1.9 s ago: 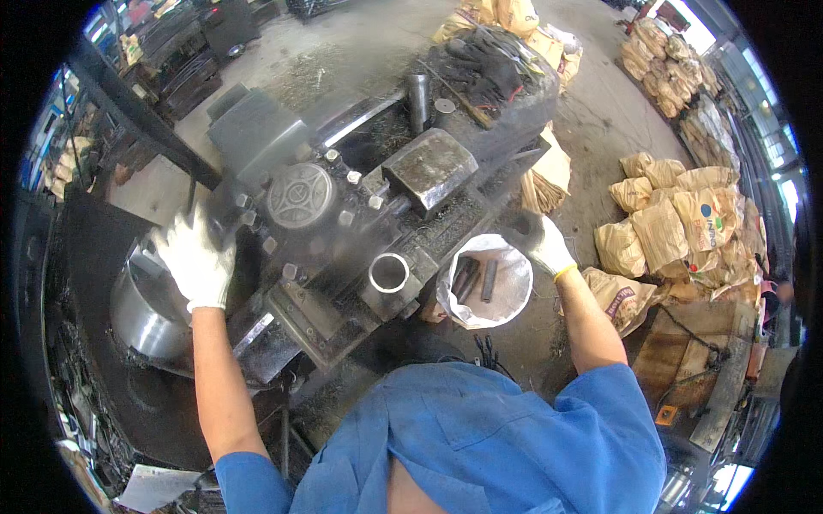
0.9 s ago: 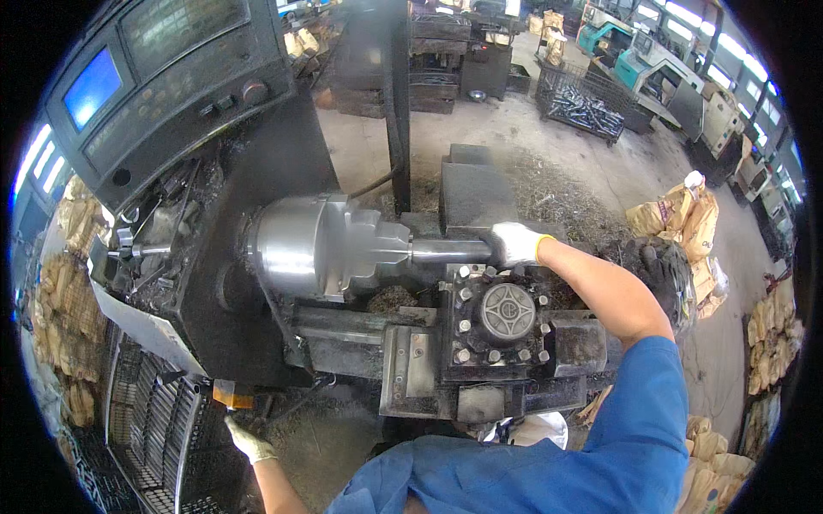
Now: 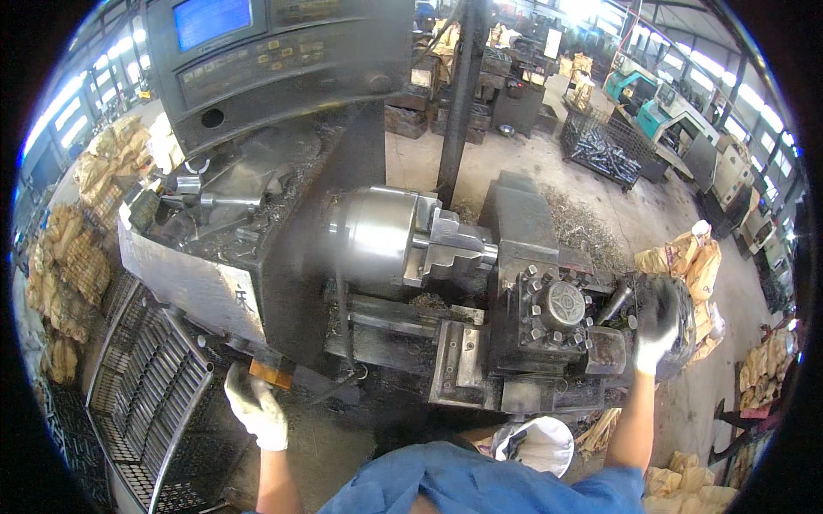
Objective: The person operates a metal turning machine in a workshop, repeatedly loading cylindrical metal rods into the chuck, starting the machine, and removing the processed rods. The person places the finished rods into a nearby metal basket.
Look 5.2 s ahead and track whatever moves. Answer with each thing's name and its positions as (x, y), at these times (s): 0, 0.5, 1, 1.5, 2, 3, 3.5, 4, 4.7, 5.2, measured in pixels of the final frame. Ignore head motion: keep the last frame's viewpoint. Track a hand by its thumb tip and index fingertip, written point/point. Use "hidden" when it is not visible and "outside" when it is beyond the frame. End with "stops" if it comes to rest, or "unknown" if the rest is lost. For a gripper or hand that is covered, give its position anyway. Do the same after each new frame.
left hand: (255, 378)/(236, 367) (334, 123)/(315, 78) (375, 396)/(360, 389) outside outside outside unknown
right hand: (648, 297)/(658, 282) (537, 452)/(532, 455) (526, 465)/(523, 462) (445, 408)/(445, 406) (313, 443)/(315, 438) outside unknown

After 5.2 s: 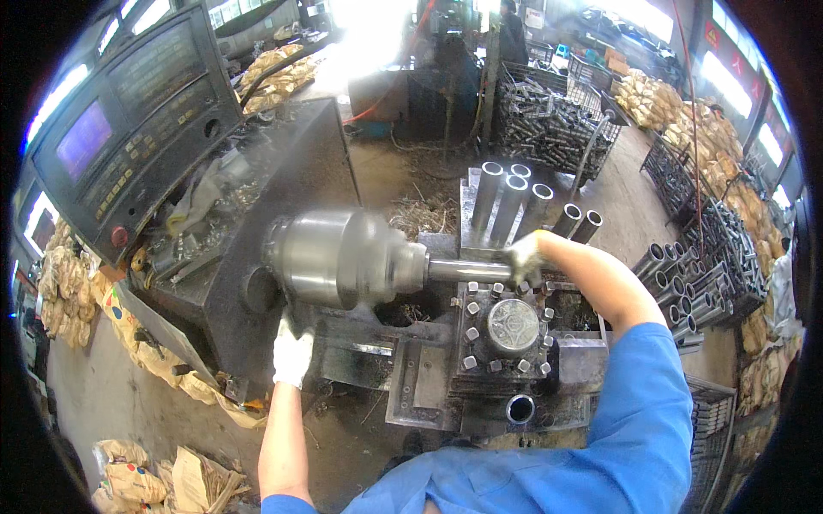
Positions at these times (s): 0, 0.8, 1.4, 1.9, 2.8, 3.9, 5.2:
steel tube: (508, 412) (502, 409) (479, 259) (456, 274) (435, 265) (435, 265) hidden
steel tube: hidden hidden hidden hidden (579, 241) (538, 471) hidden
left hand: (308, 329)/(283, 307) (367, 394)/(355, 375) (321, 419)/(316, 412) (237, 413)/(251, 414) (188, 372)/(169, 360) (463, 488)/(448, 449) outside
right hand: (511, 287)/(501, 276) (511, 422)/(504, 399) (521, 268)/(522, 255) (485, 289)/(480, 275) (579, 272)/(587, 255) (517, 481)/(513, 468) unknown

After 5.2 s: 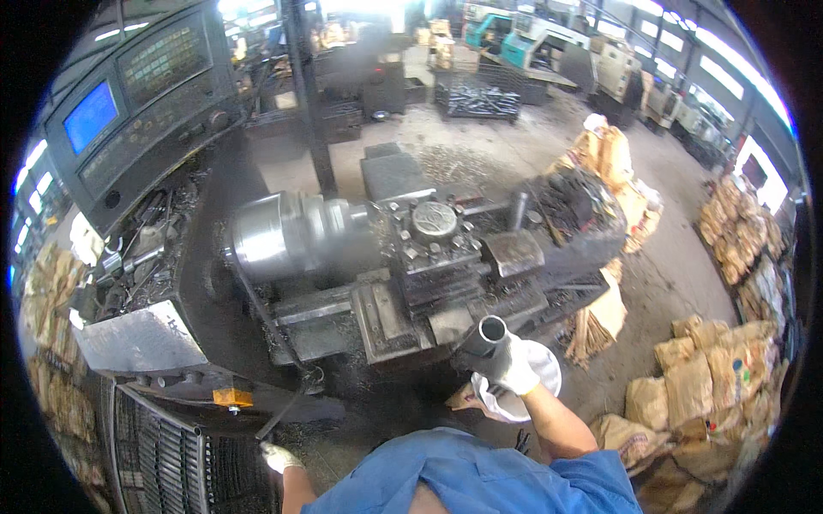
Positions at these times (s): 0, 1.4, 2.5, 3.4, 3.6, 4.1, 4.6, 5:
steel tube: (359, 215) (359, 215) (359, 215) (359, 215) (359, 215) (360, 206) (375, 216) (578, 249)
steel tube: (480, 344) (459, 299) stops
left hand: (265, 439)/(268, 443) (319, 412)/(313, 408) (358, 334)/(344, 318) (294, 236)/(289, 198) (336, 254)/(336, 217) (359, 237)/(357, 206) (361, 237)/(356, 209) (359, 228)/(349, 210)
right hand: (462, 361)/(473, 340) (373, 221)/(373, 220) (382, 230)/(379, 229) (451, 148)/(447, 136) (449, 148)/(445, 135) (375, 227)/(373, 222) (402, 233)/(400, 223) (565, 274)/(575, 267)

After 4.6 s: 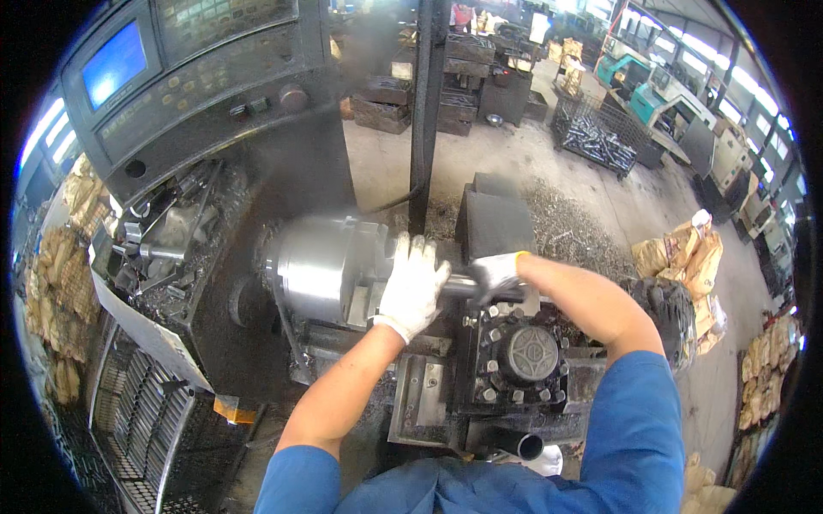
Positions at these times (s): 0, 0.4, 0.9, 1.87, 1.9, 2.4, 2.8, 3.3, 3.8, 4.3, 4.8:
steel tube: (460, 285) (642, 405) hidden hidden hidden hidden hidden hidden hidden hidden hidden
steel tube: (513, 443) (513, 443) (513, 443) (454, 284) (446, 283) (432, 292) (432, 292) (432, 292) hidden hidden hidden
left hand: (434, 297)/(440, 263) (436, 291)/(432, 265) (435, 291)/(443, 257) (220, 420)/(235, 417) (221, 420)/(234, 417) (222, 426)/(208, 419) (253, 208)/(228, 165) (311, 335)/(305, 322) outside outside unknown
right hand: (480, 302)/(482, 286) (617, 413)/(629, 406) (530, 454)/(551, 422) (478, 289)/(465, 271) (466, 285)/(453, 269) (600, 283)/(609, 262) (562, 435)/(564, 436) (499, 447)/(499, 446) (349, 460)/(353, 458) outside outside

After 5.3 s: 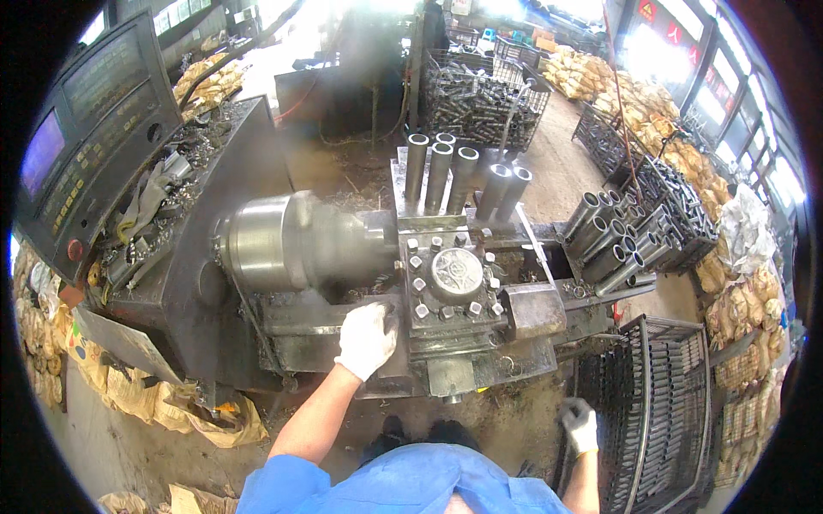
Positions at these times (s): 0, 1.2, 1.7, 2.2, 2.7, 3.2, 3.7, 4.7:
steel tube: (378, 238) (398, 247) hidden hidden hidden hidden hidden hidden
steel tube: (462, 180) (462, 180) (468, 179) (421, 204) (401, 241) (383, 237) stops
steel tube: hidden hidden hidden hidden hidden hidden (536, 191) (434, 431)
left hand: (393, 322)/(388, 305) (368, 244)/(366, 226) (378, 256)/(374, 218) (315, 378)/(305, 368) (206, 423)/(217, 420) (209, 420)/(217, 417) (129, 260)/(109, 237) (392, 475)/(380, 473)
right hand: (563, 412)/(561, 407) (430, 261)/(428, 257) (459, 167)/(477, 151) (465, 216)/(464, 202) (437, 257)/(430, 242) (424, 249)/(404, 225) (518, 200)/(531, 186) (436, 436)/(420, 419)

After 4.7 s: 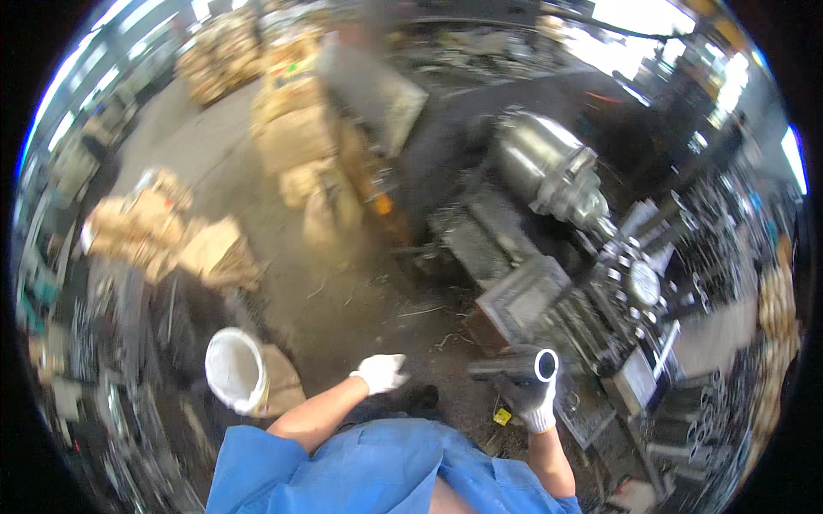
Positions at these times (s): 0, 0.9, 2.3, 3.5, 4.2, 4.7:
steel tube: hidden (143, 508) (143, 508) (143, 508) (144, 488) (145, 361)
steel tube: (514, 368) (162, 457) (143, 465) stops
left hand: (408, 380)/(399, 370) (343, 513)/outside outside outside (148, 507)/(146, 508) (157, 509)/(146, 512)
right hand: (496, 381)/(507, 355) (190, 458)/(180, 446) (136, 491)/(142, 495) (90, 448)/(87, 442) (151, 478)/(150, 477) (163, 370)/(164, 362)

